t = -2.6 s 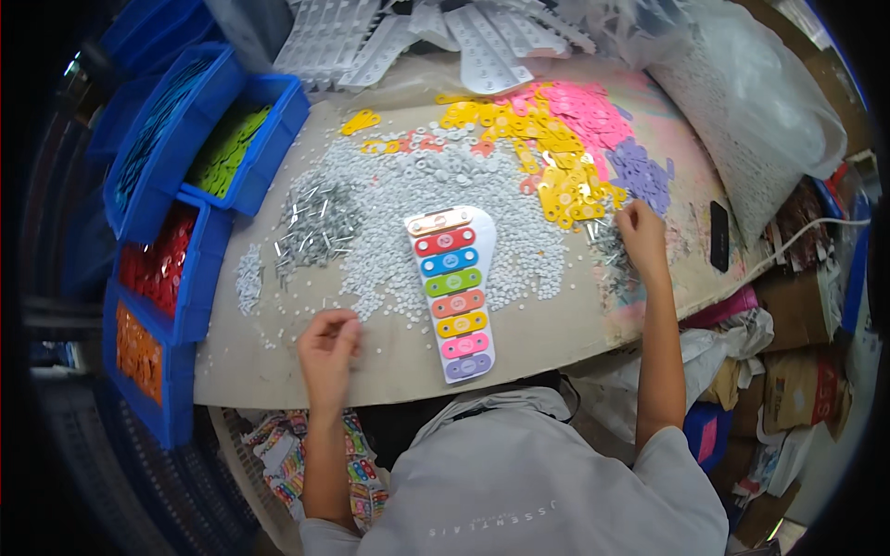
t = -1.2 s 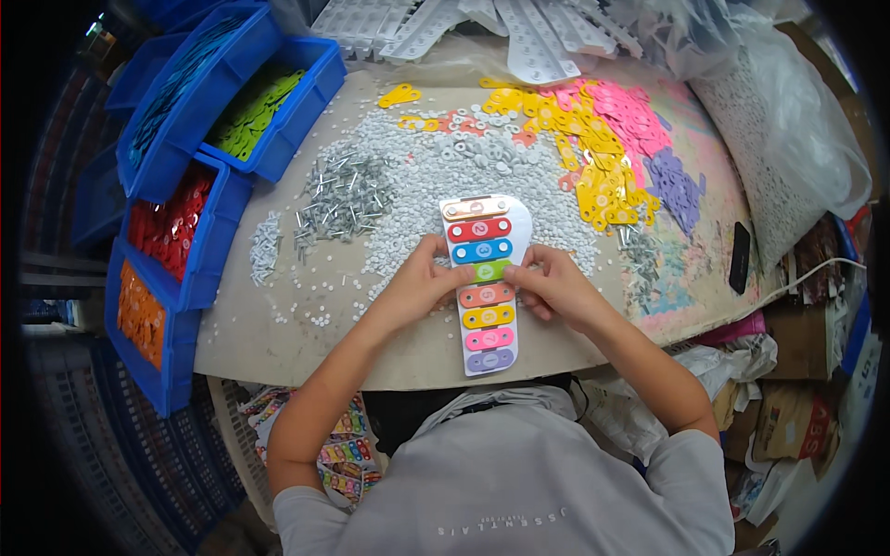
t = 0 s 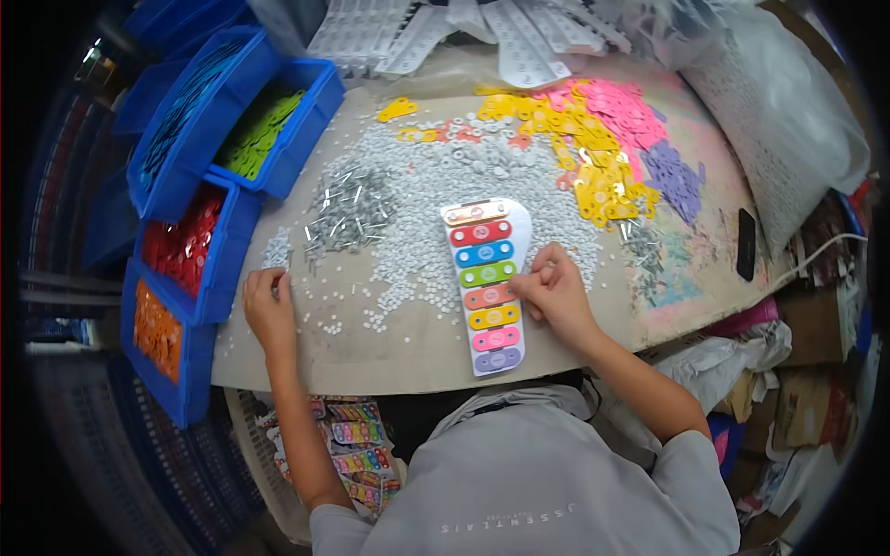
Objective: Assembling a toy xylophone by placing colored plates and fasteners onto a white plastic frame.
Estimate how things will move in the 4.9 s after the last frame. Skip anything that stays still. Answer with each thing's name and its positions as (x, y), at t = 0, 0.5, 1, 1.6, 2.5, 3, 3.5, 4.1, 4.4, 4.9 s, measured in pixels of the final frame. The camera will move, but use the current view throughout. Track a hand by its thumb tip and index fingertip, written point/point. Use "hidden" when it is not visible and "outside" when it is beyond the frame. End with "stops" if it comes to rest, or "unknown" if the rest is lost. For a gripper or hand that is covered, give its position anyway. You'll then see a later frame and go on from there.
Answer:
left hand: (284, 277)/(280, 273) (279, 273)/(273, 274) (416, 319)/(417, 311) (465, 316)/(471, 310) (484, 294)/(468, 276) (480, 297)/(468, 278) (404, 320)/(410, 317) (272, 280)/(268, 275) (279, 269)/(273, 267) (425, 322)/(424, 318)
right hand: (513, 278)/(535, 272) (657, 211)/(662, 213) (658, 204)/(659, 205) (528, 302)/(526, 306) (508, 294)/(516, 300) (500, 293)/(513, 313) (641, 203)/(645, 194) (648, 218)/(648, 221) (562, 282)/(564, 284) (520, 317)/(515, 316)

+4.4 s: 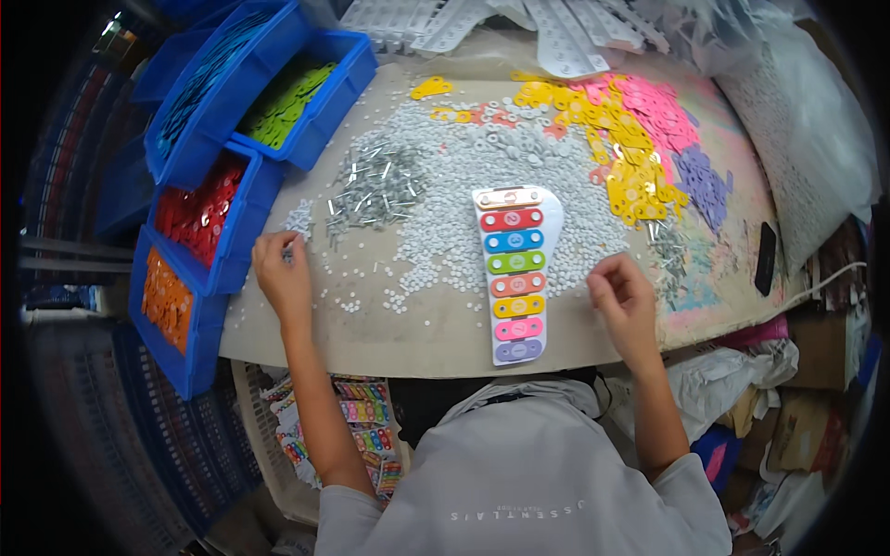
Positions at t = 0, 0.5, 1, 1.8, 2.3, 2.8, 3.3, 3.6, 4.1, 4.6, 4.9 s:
left hand: (300, 240)/(295, 238) (450, 305)/(449, 301) (499, 313)/(501, 307) (519, 305)/(500, 277) (413, 265)/(409, 255) (299, 234)/(297, 234) (325, 256)/(329, 257) (449, 329)/(461, 324) (494, 330)/(497, 329) (511, 331)/(493, 299) (505, 332)/(499, 300)
right hand: (591, 278)/(592, 280) (546, 308)/(540, 307) (539, 307)/(551, 303) (539, 305)/(547, 301) (563, 298)/(564, 296) (591, 282)/(593, 280) (672, 207)/(675, 208) (651, 242)/(655, 242) (542, 336)/(546, 327) (534, 329)/(552, 320) (521, 329)/(531, 336)

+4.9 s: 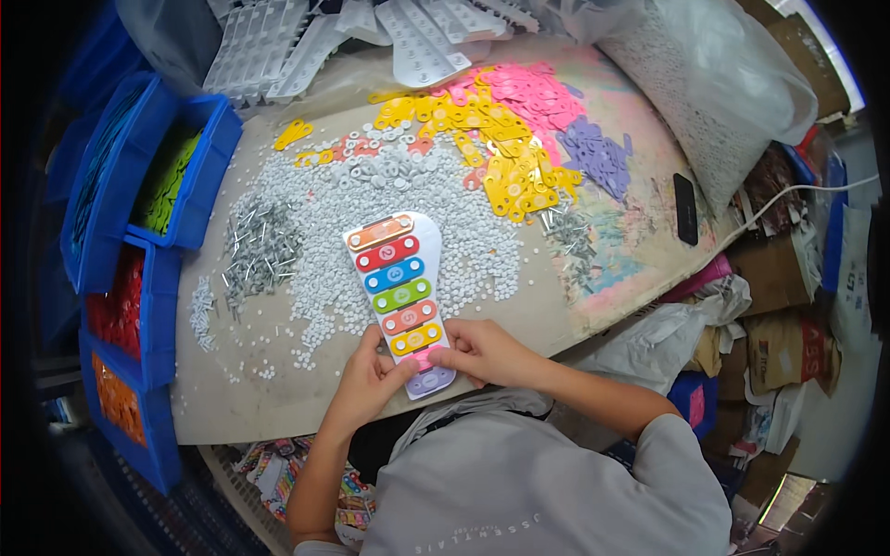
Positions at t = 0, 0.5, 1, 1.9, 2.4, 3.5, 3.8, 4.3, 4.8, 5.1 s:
toy xylophone with colored plates: (403, 304) (407, 303) (407, 303) (407, 303) (407, 303) (419, 290) (270, 442) (317, 489) outside (331, 540)
left hand: (416, 361)/(403, 331) (399, 357)/(385, 333) (310, 367)/(314, 364) (223, 340)/(216, 338) (419, 395)/(423, 384) (445, 366)/(420, 332) (364, 450)/(300, 395) (325, 465)/(327, 460) (300, 547)/(306, 545) (334, 537)/(333, 535)
right hand: (430, 355)/(444, 358) (528, 230)/(527, 226) (593, 182)/(589, 174) (479, 332)/(482, 329) (457, 371)/(460, 368) (465, 355)/(480, 353) (416, 447)/(406, 443) (408, 356)/(409, 354) (403, 355)/(405, 353) (398, 354)/(399, 354)

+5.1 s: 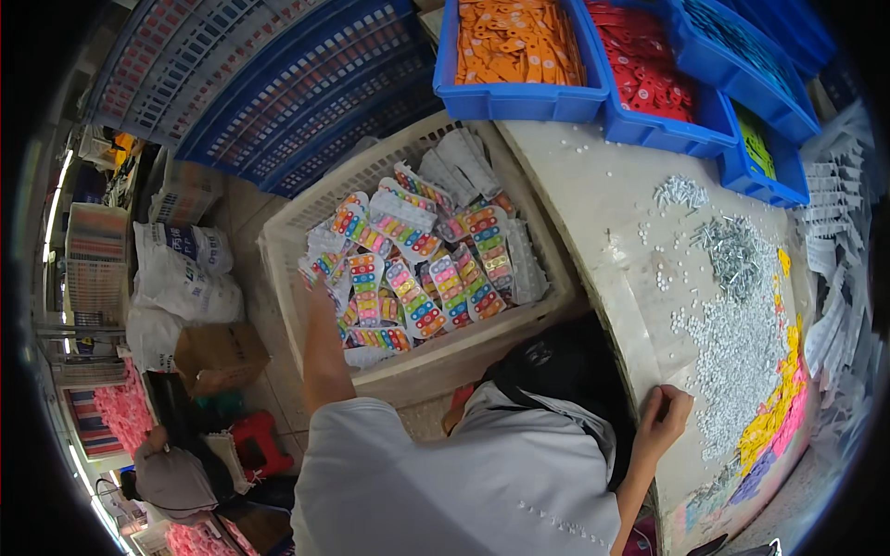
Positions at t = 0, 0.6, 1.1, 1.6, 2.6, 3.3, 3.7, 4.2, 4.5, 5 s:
toy xylophone with colored plates: (321, 270) (284, 246) (295, 253) (306, 260) (322, 254) hidden hidden hidden hidden hidden
white plastic xylophone frame: (825, 322) (825, 322) (825, 322) (825, 322) (825, 322) (825, 322) (825, 322) (823, 338) (798, 334) (700, 400)
left hand: (319, 269)/(318, 265) (305, 257)/(295, 249) (577, 294)/(583, 296) (332, 250)/(319, 231) (402, 247)/(395, 233) (652, 378)/(659, 370) (653, 345)/(654, 337) (646, 342)/(650, 340) (654, 321)/(659, 304) (639, 417)/(673, 401)
right hand: (660, 390)/(662, 392) (659, 391)/(661, 393) (641, 394)/(648, 395) (636, 400)/(661, 366) (644, 402)/(674, 371) (668, 410)/(682, 409) (801, 360)/(808, 365) (818, 355)/(816, 359) (800, 384)/(806, 365) (725, 368)/(733, 360)

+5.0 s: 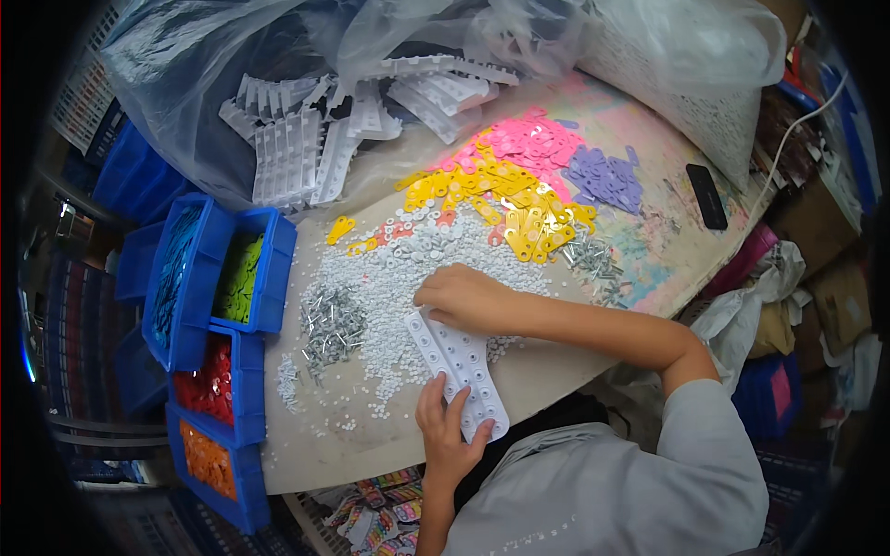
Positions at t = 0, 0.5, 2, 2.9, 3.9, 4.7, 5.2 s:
left hand: (488, 420)/(467, 390) (493, 413)/(469, 387) (376, 352)/(375, 341) (442, 337)/(437, 330) (440, 351)/(436, 339) (403, 344)/(400, 340) (354, 347)/(352, 346)
right hand: (436, 319)/(426, 310) (569, 263)/(573, 256) (440, 317)/(440, 310) (575, 261)/(576, 256) (475, 356)/(466, 344) (471, 363)/(466, 354) (492, 339)/(487, 330)

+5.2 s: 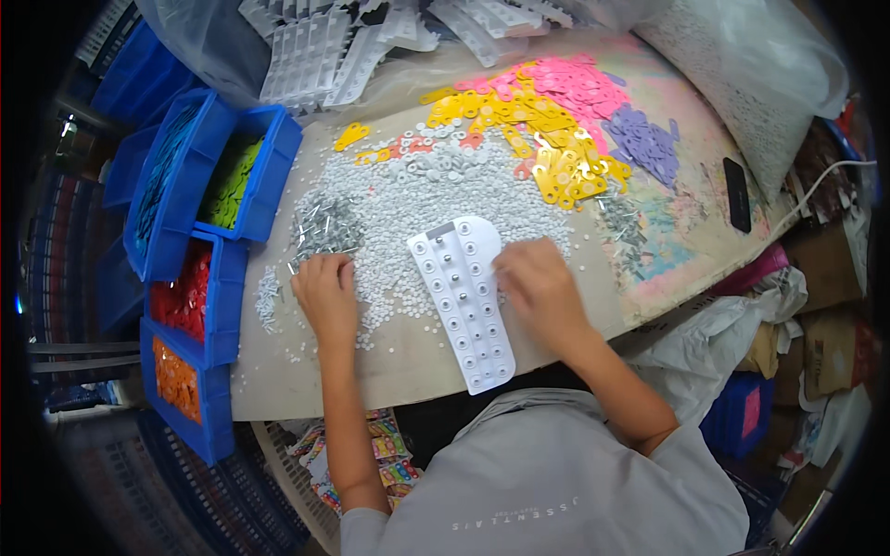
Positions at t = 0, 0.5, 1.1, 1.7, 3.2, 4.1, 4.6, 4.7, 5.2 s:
left hand: (348, 265)/(346, 264) (348, 270)/(346, 269) (358, 288)/(354, 279) (384, 295)/(380, 284) (325, 278)/(327, 271) (471, 354)/(474, 343) (482, 366)/(487, 352) (479, 365)/(486, 351) (426, 286)/(416, 258)
right hand: (504, 280)/(501, 269) (618, 227)/(623, 223) (540, 289)/(542, 279) (479, 322)/(476, 314) (648, 258)/(652, 259) (590, 298)/(584, 287) (505, 376)/(501, 368) (506, 377)/(501, 369) (501, 355)/(499, 347)

